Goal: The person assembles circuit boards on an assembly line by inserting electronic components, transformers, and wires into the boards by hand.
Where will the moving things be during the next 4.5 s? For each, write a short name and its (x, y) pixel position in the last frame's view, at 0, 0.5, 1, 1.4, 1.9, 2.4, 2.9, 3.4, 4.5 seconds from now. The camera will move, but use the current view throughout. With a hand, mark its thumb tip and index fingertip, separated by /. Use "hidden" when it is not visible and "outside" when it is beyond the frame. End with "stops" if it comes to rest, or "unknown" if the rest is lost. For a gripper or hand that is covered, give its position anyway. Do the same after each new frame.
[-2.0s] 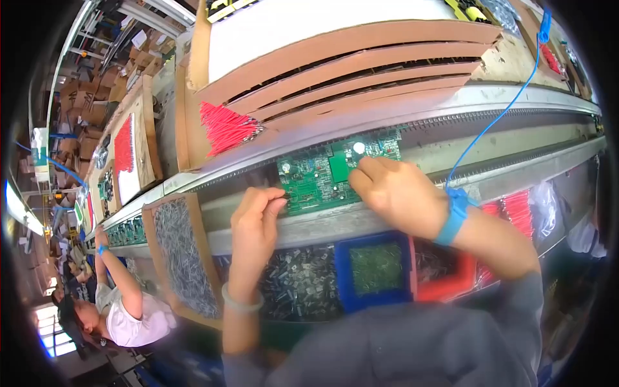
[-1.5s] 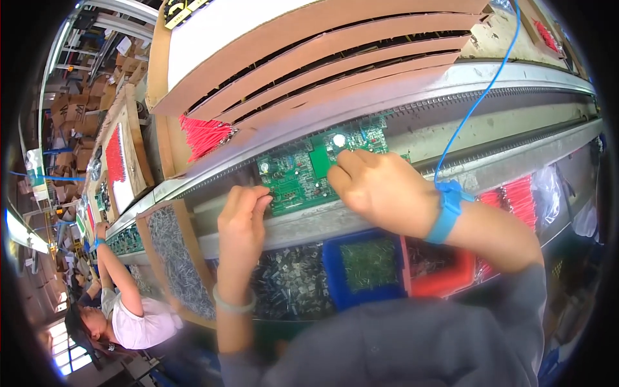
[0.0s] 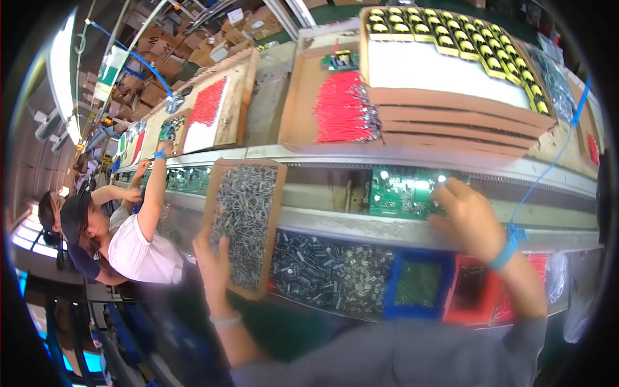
cardboard tray of diodes: (244, 224) (248, 229) (248, 228) (250, 228) (250, 229) (252, 227) (252, 227) stops
handful of diodes: hidden hidden hidden hidden (227, 204) (227, 200) (230, 204) (253, 135) (300, 123)
left hand: (219, 239)/(207, 226) (206, 246)/(205, 243) (206, 246)/(212, 242) (206, 249)/(212, 244) (207, 248)/(213, 245) (206, 249)/(208, 244) stops
right hand: (434, 220)/(437, 203) (264, 232)/(229, 208) (257, 233)/(234, 211) (246, 228)/(232, 213) (223, 220)/(218, 202) (222, 213)/(223, 198) (224, 216)/(223, 196) (249, 139)/(250, 126) (300, 134)/(301, 109)

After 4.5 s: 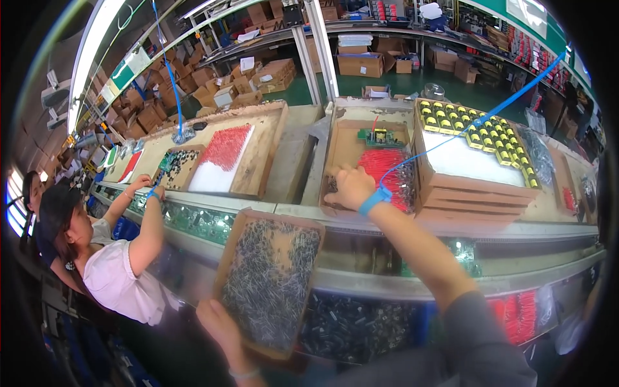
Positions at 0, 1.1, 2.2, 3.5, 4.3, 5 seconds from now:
cardboard tray of diodes: (268, 284) (264, 264) (477, 220) (535, 164) stops
handful of diodes: (333, 188) (349, 188) stops
left hand: (213, 301)/(210, 297) (260, 273)/(259, 258) (431, 312)/(442, 300) (537, 263)/(537, 252) (371, 276)/(369, 271) (345, 191)/(340, 185)
right hand: (330, 198)/(333, 174) (279, 311)/(281, 317) (556, 260)/(540, 263) (529, 177)/(530, 175) (465, 318)/(469, 310) (436, 339)/(434, 334)

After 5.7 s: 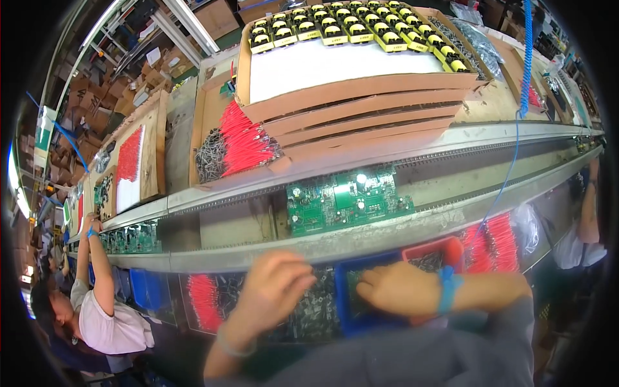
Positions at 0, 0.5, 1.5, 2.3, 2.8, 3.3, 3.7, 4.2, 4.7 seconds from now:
left hand: (308, 279)/(305, 269) (318, 316)/(320, 289) (286, 294)/(294, 281) (303, 243)/(302, 236) (326, 239)/(327, 233) (359, 223)/(357, 219) (361, 220)/(361, 216) stops
right hand: (373, 298)/(371, 290) (379, 298)/(377, 291) (329, 302)/(319, 294) (346, 300)/(335, 292) (393, 214)/(389, 208) (394, 213)/(394, 210) (388, 218)/(390, 215) (369, 307)/(370, 298) (305, 338)/(308, 328)

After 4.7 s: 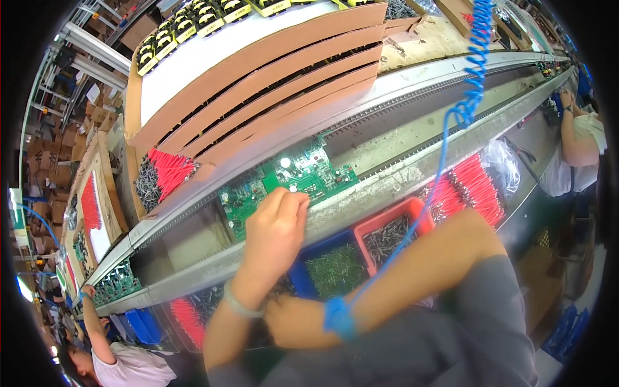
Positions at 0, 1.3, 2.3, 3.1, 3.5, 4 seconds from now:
left hand: (305, 204)/(302, 202) (263, 309)/(259, 307) (260, 291)/(255, 281) (248, 235)/(245, 231) (248, 233)/(245, 230) (254, 235)/(253, 230)
right hand: (288, 336)/(289, 325) (275, 292)/(269, 283) (270, 217)/(266, 215) (270, 225)/(269, 220) (273, 224)/(273, 220) (274, 223)/(268, 217)

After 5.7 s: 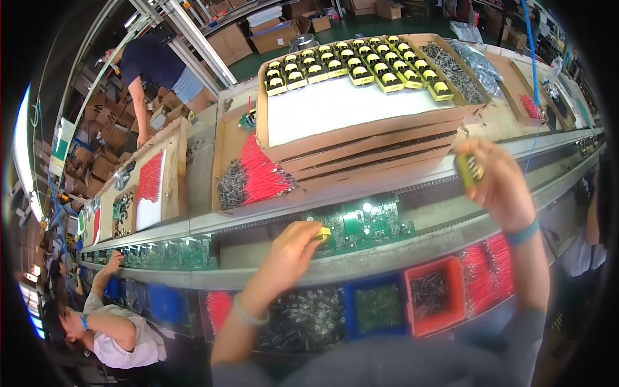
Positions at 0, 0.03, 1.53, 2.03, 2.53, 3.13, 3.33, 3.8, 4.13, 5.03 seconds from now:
yellow and black transformer: (469, 170) (462, 182) (381, 222) stops
red wire with metal terminal: hidden hidden hidden hidden hidden hidden hidden hidden (246, 167) (356, 200)
red wire with metal terminal: hidden hidden hidden hidden hidden hidden hidden hidden (496, 258) (447, 208)
left hand: (317, 241)/(319, 225) (318, 242)/(320, 225) (316, 236)/(317, 224) (265, 185)/(269, 180) (262, 186)/(261, 179) (249, 187)/(251, 183) (243, 186)/(248, 179) (229, 183)/(232, 178) (243, 168)/(242, 165) (364, 205)/(363, 200)
right hand: (479, 150)/(455, 149) (471, 162)/(450, 159) (396, 228)/(382, 219) (409, 230)/(397, 212) (451, 236)/(447, 223) (478, 283)/(477, 276) (481, 279)/(480, 272) (480, 304)/(479, 297) (491, 300)/(489, 295) (438, 233)/(429, 231)

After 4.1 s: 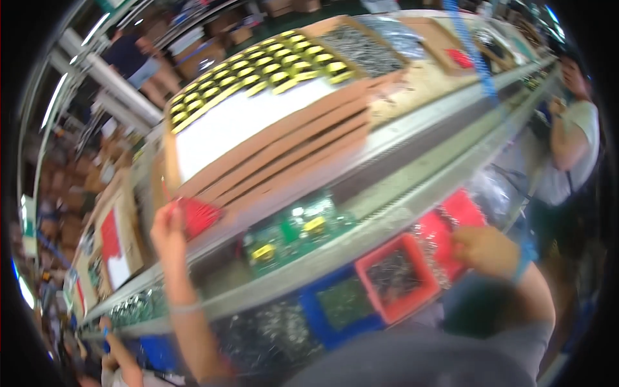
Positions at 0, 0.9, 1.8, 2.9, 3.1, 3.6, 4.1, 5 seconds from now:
red wire with metal terminal: (177, 208) (283, 207) (291, 221) (225, 240) (233, 235) (238, 230) stops
red wire with metal terminal: (449, 221) (365, 188) (364, 188) (292, 179) stops
red wire with metal terminal: hidden (368, 210) (362, 211) (333, 194) (327, 197) (313, 201) (299, 202) (280, 220)
left hand: (173, 210)/(173, 207) (292, 211)/(289, 207) (298, 215)/(295, 210) (227, 245)/(231, 240) (240, 241)/(237, 237) (247, 234)/(243, 233) (246, 239)/(242, 239) (244, 267)/(245, 265)
right hand: (461, 261)/(457, 256) (370, 218)/(362, 218) (360, 217)/(360, 213) (333, 198)/(334, 190) (325, 198)/(328, 189) (331, 198)/(337, 191) (319, 219)/(312, 213) (283, 223)/(283, 216)

